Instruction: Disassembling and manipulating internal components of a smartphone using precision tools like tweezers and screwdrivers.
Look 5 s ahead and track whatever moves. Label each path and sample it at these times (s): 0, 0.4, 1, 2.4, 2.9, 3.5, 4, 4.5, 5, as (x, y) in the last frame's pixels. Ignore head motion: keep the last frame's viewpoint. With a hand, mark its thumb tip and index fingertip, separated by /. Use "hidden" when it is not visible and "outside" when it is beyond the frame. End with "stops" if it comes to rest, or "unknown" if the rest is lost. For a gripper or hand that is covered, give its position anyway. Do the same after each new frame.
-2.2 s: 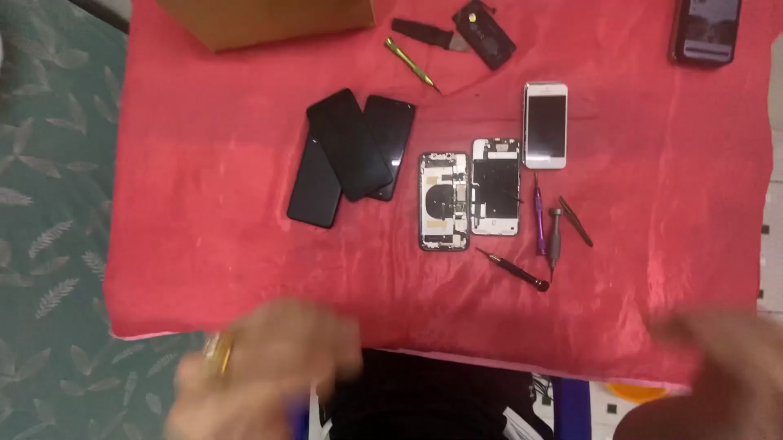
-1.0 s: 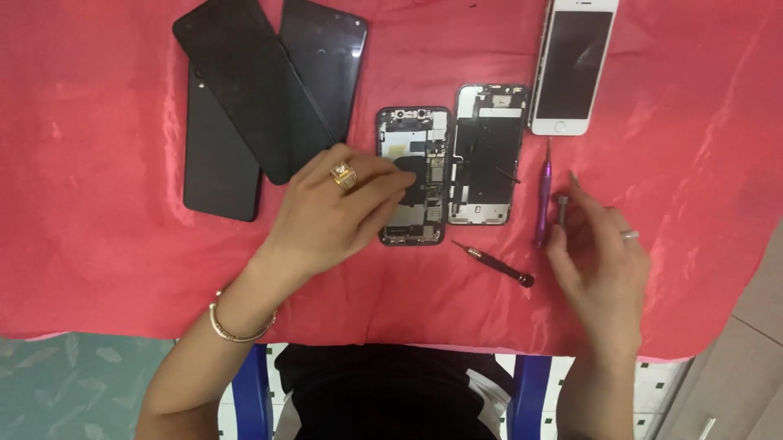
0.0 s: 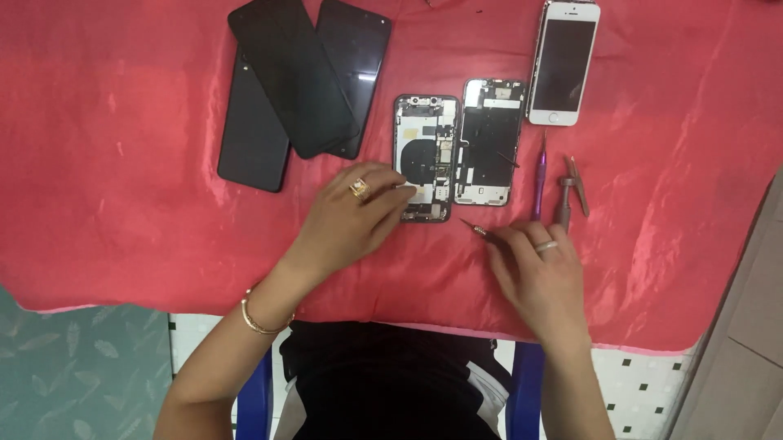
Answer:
open phone chassis with exposed internals: (425, 158) (424, 158) (417, 170) (414, 182) stops
black precision screwdriver: (499, 243) (504, 246) (494, 243) (483, 242) (485, 238) (487, 246) stops
thin metal screwdriver bit: (466, 224) (479, 222) (461, 214) (446, 215) (449, 211) (456, 217) stops
left hand: (401, 200)/(408, 192) (397, 220)/(403, 210) (400, 228)/(408, 207) (386, 231)/(400, 217) (392, 231)/(402, 220) (399, 237)/(400, 220) (391, 236)/(397, 222) (388, 241)/(396, 228) (387, 235)/(393, 220)
right hand: (491, 245)/(497, 235) (492, 250)/(497, 240) (485, 241)/(483, 225) (467, 233)/(463, 222) (472, 233)/(469, 222) (518, 230)/(524, 222) (564, 204)/(575, 202) (518, 122)/(529, 115) outside

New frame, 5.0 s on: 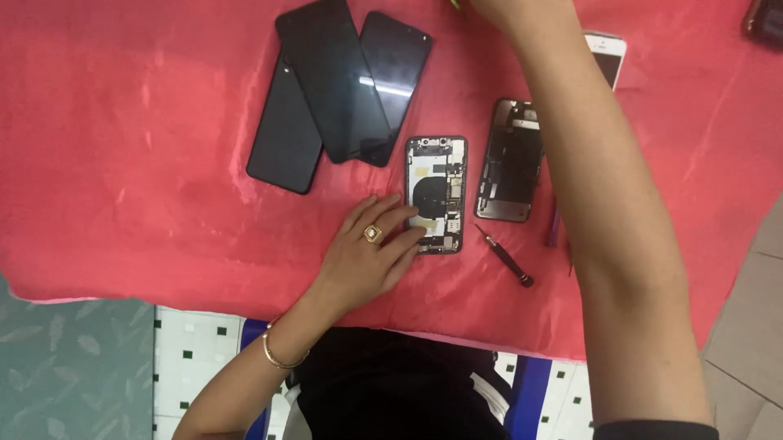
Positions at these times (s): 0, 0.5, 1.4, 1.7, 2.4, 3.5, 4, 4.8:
open phone chassis with exposed internals: (436, 194) (433, 192) (448, 202) (448, 202) (448, 204) (447, 205) (446, 204) (452, 200)
black flat pry tool with metal blade: hidden (534, 121) (504, 262) (504, 261) (507, 257) (507, 253) (513, 253) (504, 269)
left hand: (416, 245)/(424, 230) (416, 239)/(424, 228) (406, 233)/(428, 217) (406, 232)/(428, 216) (406, 234)/(428, 218) (405, 235)/(425, 221) (407, 236)/(427, 220) (454, 238)/(463, 221)
right hand: (489, 20)/(507, 25) (518, 139)/(522, 140) (511, 267)/(509, 251) (511, 261)/(510, 247) (507, 255)/(510, 244) (508, 254)/(510, 243) (523, 255)/(526, 245) (507, 265)/(511, 256)

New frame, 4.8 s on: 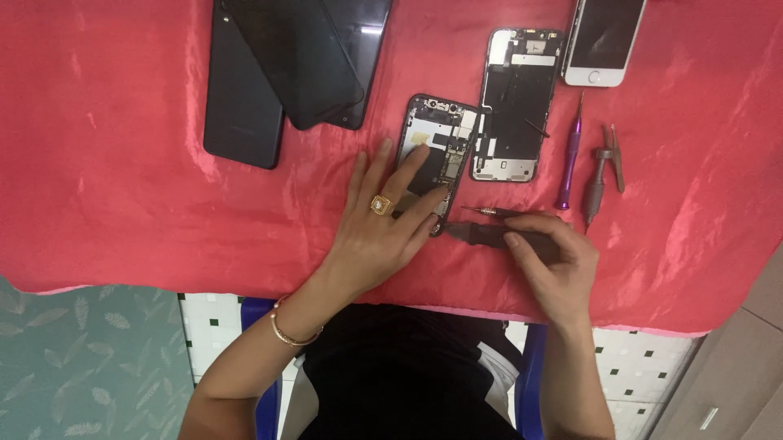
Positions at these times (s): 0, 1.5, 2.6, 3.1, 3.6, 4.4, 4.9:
black flat pry tool with metal blade: (503, 238) (500, 195) (497, 195) (502, 197) (506, 197) (502, 196) (509, 214)
left hand: (439, 209)/(448, 189) (440, 237)/(429, 178) unknown
right hand: (505, 233)/(511, 223) (484, 206)/(497, 185) (485, 206)/(497, 184) (493, 208)/(502, 188) (495, 204)/(504, 190) (491, 209)/(505, 187) (499, 230)/(513, 207)

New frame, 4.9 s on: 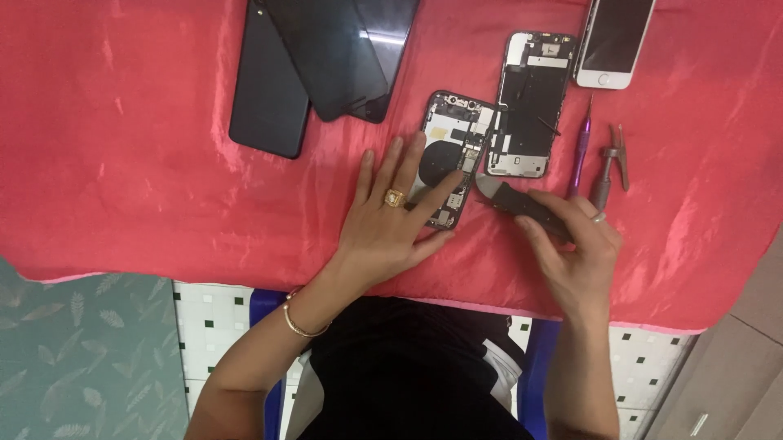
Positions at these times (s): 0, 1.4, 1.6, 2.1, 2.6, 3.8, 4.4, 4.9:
black precision screwdriver: hidden (520, 213) (522, 220) (506, 233) (494, 230) (480, 226) (513, 237) (522, 247)
black flat pry tool with metal blade: (524, 207) (572, 216) stops
thin metal screwdriver bit: hidden (488, 192) (483, 196) (467, 207) (456, 202) (450, 198) (472, 220) (486, 234)
left hand: (459, 226)/(460, 171) (454, 228)/(448, 177) (456, 227)/(448, 171) (451, 230)/(442, 175) (444, 229)/(442, 180) stops
right hand: (516, 219)/(530, 197) (516, 228)/(528, 216) (513, 226)/(524, 215) (491, 230)/(491, 216) (476, 225)/(475, 213) (460, 222)/(462, 213) (502, 233)/(501, 220) (529, 240)/(515, 231)

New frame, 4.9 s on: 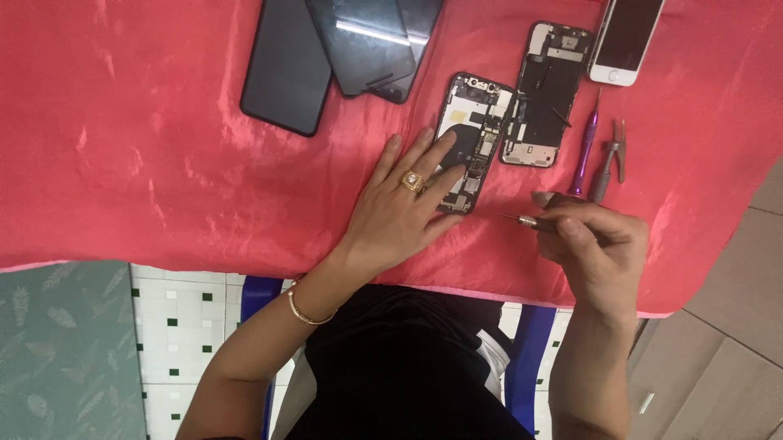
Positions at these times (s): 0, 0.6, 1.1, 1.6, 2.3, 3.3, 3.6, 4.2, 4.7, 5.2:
black precision screwdriver: (554, 227) (531, 245) (542, 253) (537, 256) (548, 255) (599, 238) (592, 233) (588, 235) (571, 238) (535, 203)
thin metal screwdriver bit: (508, 218) hidden hidden hidden hidden (513, 178) (513, 178) (513, 178) (513, 178) hidden
left hand: (462, 215)/(464, 169) (505, 249)/(506, 233) (510, 255)/(501, 250) (508, 261)/(509, 246) (510, 260)/(510, 254) (573, 120)/(566, 118) (545, 128)/(555, 114) (566, 170)/(577, 157) (454, 199)/(478, 193) (424, 200)/(443, 196)
right hand: (563, 220)/(545, 212) (517, 236)/(508, 238) (525, 246)/(517, 240) (520, 248)/(512, 246) (530, 246)/(520, 241) (597, 235)/(586, 226) (590, 236)/(581, 226) (588, 232)/(579, 222) (556, 235)/(554, 213) (517, 208)/(525, 195)

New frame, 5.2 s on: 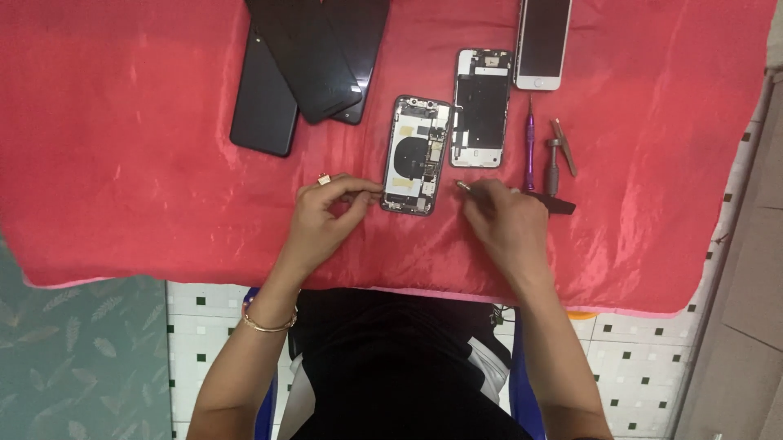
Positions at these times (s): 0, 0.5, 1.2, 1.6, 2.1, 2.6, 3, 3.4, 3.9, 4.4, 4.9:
black precision screwdriver: (482, 199) (447, 216) (467, 235) (464, 243) (461, 244) (448, 258) (451, 275) (447, 271) (450, 275) (460, 269) (471, 243)
thin dark screwdriver bit: hidden hidden (407, 212) (422, 229) (422, 233) (412, 248) hidden hidden hidden hidden hidden
left hand: (368, 195)/(382, 190) (365, 196)/(379, 189) (390, 214)/(402, 198) (407, 238)/(419, 229) (409, 242)/(419, 235) (403, 247)/(412, 241) (418, 264)/(424, 261) (423, 274)/(427, 256) (426, 279)/(420, 263) (430, 271)/(425, 271) (415, 245)/(420, 234)
right hand: (467, 204)/(473, 193) (432, 223)/(432, 210) (446, 236)/(447, 219) (444, 244)/(443, 230) (445, 245)/(441, 231) (440, 253)/(436, 245) (429, 272)/(429, 261) (430, 275)/(431, 260) (428, 283)/(434, 270) (438, 278)/(445, 264) (458, 245)/(450, 232)

